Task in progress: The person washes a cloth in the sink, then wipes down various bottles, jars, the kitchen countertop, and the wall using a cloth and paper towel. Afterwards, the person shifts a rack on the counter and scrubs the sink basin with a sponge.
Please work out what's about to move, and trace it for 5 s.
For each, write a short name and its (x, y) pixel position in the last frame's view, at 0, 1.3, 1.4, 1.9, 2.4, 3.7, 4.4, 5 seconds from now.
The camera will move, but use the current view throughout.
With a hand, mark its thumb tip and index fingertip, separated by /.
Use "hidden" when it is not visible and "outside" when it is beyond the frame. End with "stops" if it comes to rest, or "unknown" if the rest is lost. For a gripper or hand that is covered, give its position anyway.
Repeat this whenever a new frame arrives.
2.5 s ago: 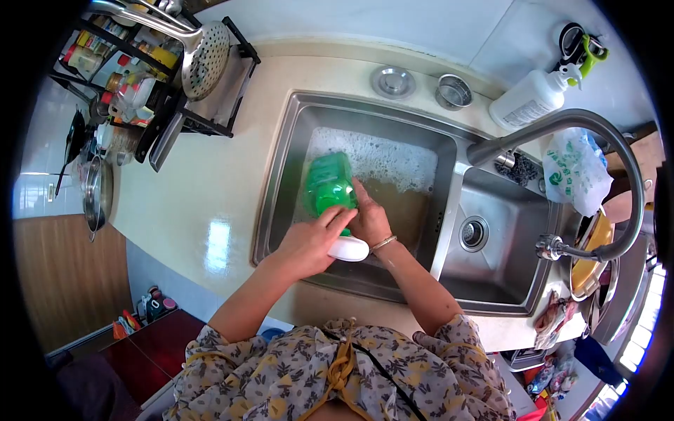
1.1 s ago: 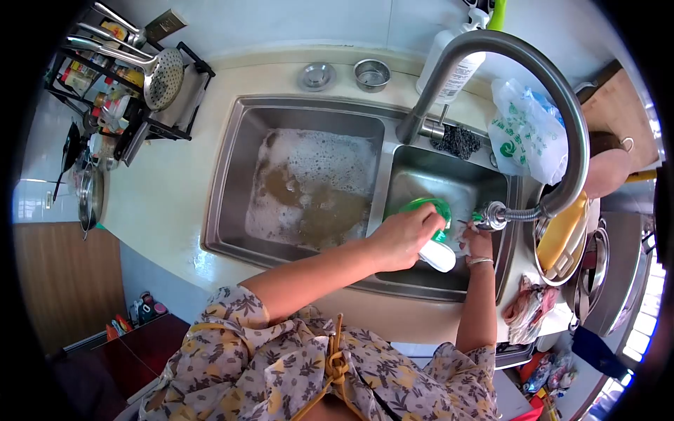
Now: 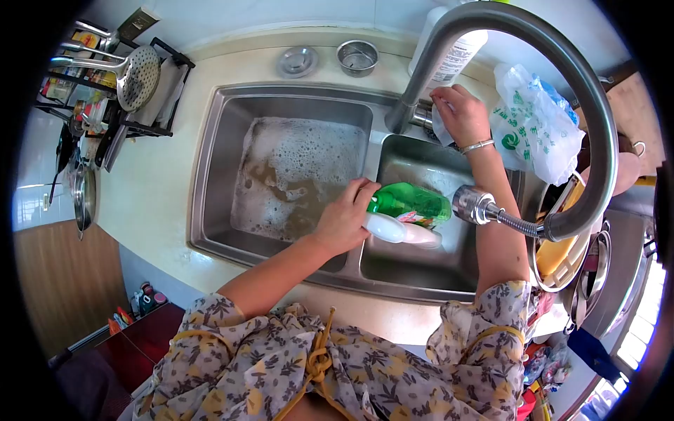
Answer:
green dish soap bottle: (411, 202) (400, 208) (403, 209) (405, 210) (399, 201) (398, 180) stops
white wiping cloth: (441, 126) (451, 264) (452, 264) (496, 244) (466, 248) (455, 240) (454, 238) (460, 235)
flexible faucet spray head: (473, 205) (443, 235) (443, 236) (476, 221) (462, 225) (456, 216) (453, 210) (464, 208)
round steel drain cover: (297, 61) (297, 61) (297, 61) (297, 61) (297, 61) (292, 64) (423, 201) (382, 112)
left hand: (371, 222)/(375, 187) (373, 242)/(382, 221) (373, 243)/(381, 221) (373, 243)/(379, 221) (368, 243)/(376, 219) (289, 83)/(296, 74) (417, 193)/(414, 193) (375, 108)/(369, 92)
right hand: (437, 100)/(437, 94) (458, 247)/(462, 234) (457, 249)/(462, 235) (481, 234)/(485, 224) (473, 237)/(478, 227) (466, 230)/(474, 219) (465, 227)/(473, 215) (471, 224)/(479, 216)

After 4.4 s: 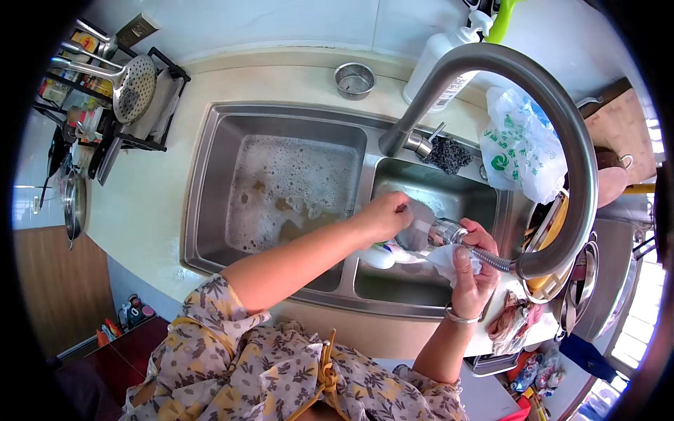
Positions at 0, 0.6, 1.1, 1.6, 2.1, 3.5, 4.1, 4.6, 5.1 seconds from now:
white wiping cloth: (448, 261) (453, 258) (452, 258) (448, 257) (452, 258) (458, 263) (460, 262) (460, 266) (424, 180)
flexible faucet spray head: (447, 234) (457, 231) (455, 233) (454, 232) (455, 232) (459, 235) (460, 237) (461, 238) (458, 251)
round steel drain cover: (416, 223) (379, 137) (355, 72) (339, 58) (341, 109) hidden (418, 253) (386, 210) (350, 142)
steel drain strainer basket: (354, 81) (354, 81) (354, 81) (354, 81) (332, 84) (424, 221) (428, 229) (415, 210) (352, 108)
left hand: (410, 217)/(408, 215) (373, 135)/(367, 119) (343, 86)/(345, 71) (344, 72)/(337, 46) (339, 123)/(343, 97) (401, 261)/(421, 241) (402, 258)/(426, 244) (382, 201)/(398, 205) (355, 140)/(352, 115)
right hand: (458, 251)/(466, 239) (463, 247)/(472, 240) (460, 249)/(468, 243) (460, 250)/(467, 245) (463, 249)/(471, 242) (466, 253)/(473, 245) (468, 255)/(475, 244) (483, 247)/(481, 231) (431, 147)/(434, 128)

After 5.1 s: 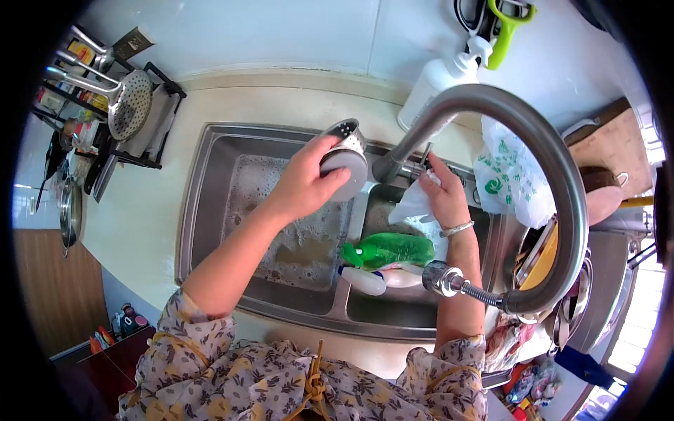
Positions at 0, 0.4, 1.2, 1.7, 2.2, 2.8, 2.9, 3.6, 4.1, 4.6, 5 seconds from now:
white wiping cloth: (416, 208) (436, 232) (433, 281) (424, 292) (294, 133) (228, 97) (198, 104) (186, 99) (162, 244) (122, 189) (127, 273)
round steel drain cover: (343, 174) (354, 153) (358, 112) (371, 110) stops
steel drain strainer basket: (345, 137) (359, 114) (361, 124) stops
left hand: (348, 173)/(345, 146) (357, 145)/(371, 118) (358, 105)/(349, 90) (308, 135)/(295, 119) (189, 237)/(188, 225) (175, 234)/(173, 226) (176, 234)/(174, 227) (173, 233)/(171, 227) (121, 239)/(122, 231) (109, 268)/(111, 261) (105, 274)/(106, 267)
right hand: (425, 176)/(428, 155) (462, 222)/(450, 218) (465, 261)/(452, 269) (440, 292)/(443, 268) (281, 144)/(302, 122) (224, 108)/(234, 97) (195, 115)/(203, 106) (182, 113)/(183, 104) (169, 262)/(158, 248) (126, 207)/(119, 194) (130, 291)/(124, 281)

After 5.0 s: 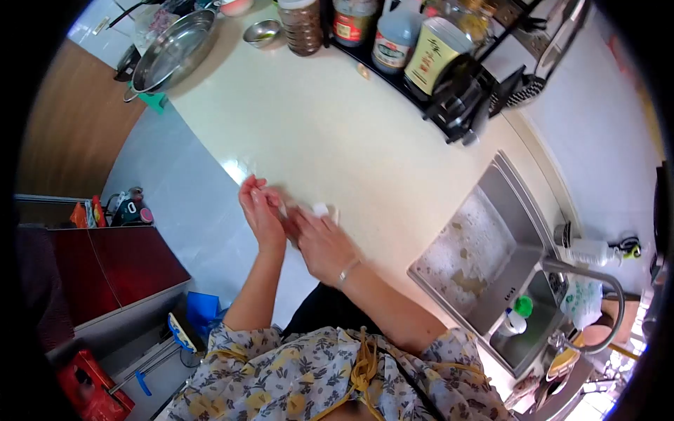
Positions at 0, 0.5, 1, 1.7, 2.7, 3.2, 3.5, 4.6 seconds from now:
white wiping cloth: (316, 216) (424, 298) (326, 141) (328, 113) (256, 92) (273, 60) (281, 100) (238, 52)
small steel bowl of oil: (262, 34) (262, 34) (257, 29) (242, 16) (244, 7) stops
clear jar with white lid: (301, 25) (301, 25) (301, 25) (301, 25) (227, 22) (222, 18) stops
jar with orange lid: outside outside outside outside outside outside (300, 1) (255, 75)
left hand: (253, 188)/(252, 175) (251, 179)/(233, 159) (252, 36)/(242, 48) (243, 22)/(241, 29) (231, 13)/(203, 1) outside (304, 2)/outside (251, 86)/(231, 48)
right hand: (304, 243)/(294, 221) (407, 316)/(409, 294) (316, 169)/(320, 142) (314, 135)/(323, 112) (246, 114)/(237, 98) (255, 78)/(253, 64) (272, 117)/(265, 101) (253, 52)/(240, 43)

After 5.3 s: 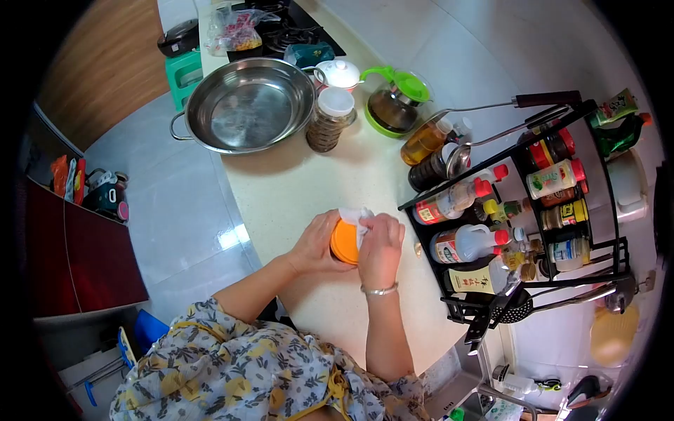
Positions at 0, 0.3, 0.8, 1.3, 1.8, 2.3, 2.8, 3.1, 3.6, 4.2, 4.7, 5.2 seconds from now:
white wiping cloth: (356, 220) (327, 225) (335, 220) (368, 225) (366, 261) (361, 224) (323, 221) (344, 255) (363, 275) (413, 270) (396, 233) (382, 236)
clear jar with white lid: (330, 119) (330, 119) (330, 119) (330, 119) (330, 119) (330, 119) (330, 119) (330, 119) (330, 119) (378, 210) (379, 253) (381, 243)
jar with orange lid: (347, 242) (359, 233) (339, 245) (352, 237) (351, 236) (346, 238) (368, 230) (332, 214) (300, 166) stops
left hand: (351, 265)/(347, 214) (348, 253)/(349, 214) (346, 264)/(346, 218) (351, 266)/(346, 210) (352, 262)/(345, 210) (350, 262)/(344, 212) (347, 265)/(348, 228) (337, 237)/(324, 192) (343, 146)/(318, 87) (382, 226)/(388, 183) (388, 274)/(394, 229) (385, 275)/(390, 234)
right hand: (368, 232)/(364, 223) (334, 257)/(331, 231) (348, 215)/(346, 206) (366, 214)/(366, 212) (370, 264)/(372, 266) (368, 205)/(374, 207) (325, 229)/(332, 228) (350, 256)/(354, 258) (372, 287)/(379, 268) (404, 282)/(412, 271) (408, 244)/(409, 233) (376, 246)/(379, 242)

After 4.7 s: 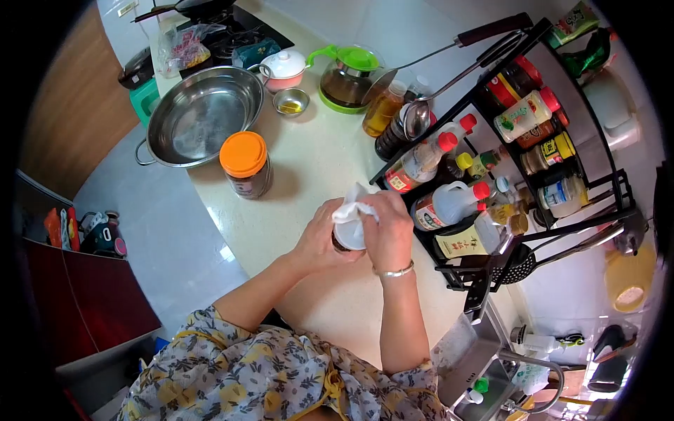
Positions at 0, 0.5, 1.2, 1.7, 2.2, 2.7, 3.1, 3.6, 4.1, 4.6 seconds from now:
white wiping cloth: (354, 206) (336, 212) (325, 203) (379, 245) (349, 178) (306, 251) (379, 271) stops
clear jar with white lid: (349, 232) (348, 221) (342, 208) (339, 199) (282, 116) (269, 105) stops
left hand: (359, 251)/(353, 203) (356, 253)/(351, 209) (353, 254)/(351, 211) (347, 202)/(338, 159) (289, 113)/(283, 85) (337, 106)/(335, 81) (407, 66)/(404, 62) (417, 75)/(409, 86) (403, 93)/(401, 85) (384, 96)/(389, 86)
right hand: (370, 216)/(368, 204) (333, 224)/(334, 219) (332, 200)/(340, 201) (374, 256)/(381, 246) (334, 204)/(343, 185) (315, 281)/(310, 261) (375, 300)/(375, 283) stops

